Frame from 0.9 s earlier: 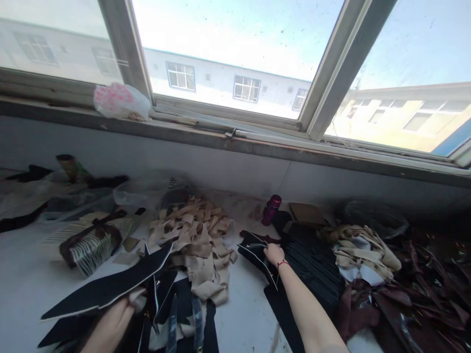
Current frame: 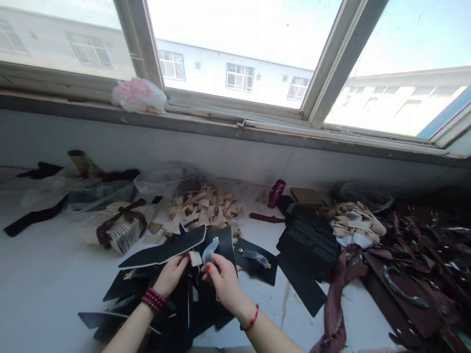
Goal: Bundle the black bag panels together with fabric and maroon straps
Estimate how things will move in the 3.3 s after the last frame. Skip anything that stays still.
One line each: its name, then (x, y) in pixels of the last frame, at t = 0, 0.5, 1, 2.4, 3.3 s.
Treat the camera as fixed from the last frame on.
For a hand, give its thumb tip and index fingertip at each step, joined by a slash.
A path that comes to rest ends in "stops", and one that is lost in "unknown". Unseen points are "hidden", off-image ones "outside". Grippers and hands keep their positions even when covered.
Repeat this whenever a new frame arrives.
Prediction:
black bag panel with handle: (219, 255) (191, 254) (197, 253) hidden hidden
black bag panel with handle: (256, 261) (256, 261) (256, 261) (225, 313) (209, 253)
left hand: (190, 257)/(194, 257) (191, 270)/(198, 270) (189, 259)/(187, 256) unknown
right hand: (210, 265)/(204, 270) (196, 270)/(190, 271) (196, 263)/(200, 266) (236, 291)/(228, 295) (198, 267)/(187, 255)

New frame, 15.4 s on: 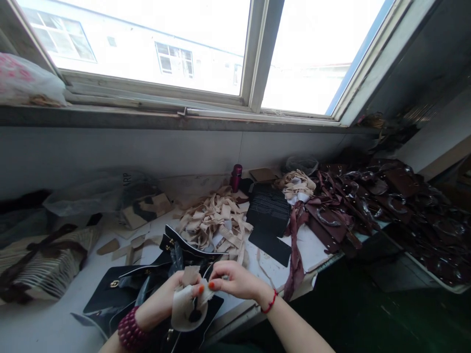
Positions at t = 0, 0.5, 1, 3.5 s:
long beige fabric strip: (188, 302) (196, 303) (181, 296) (194, 273)
right hand: (209, 286)/(209, 286) (214, 277)/(204, 280) (218, 321)/(215, 316) (213, 256)/(218, 272)

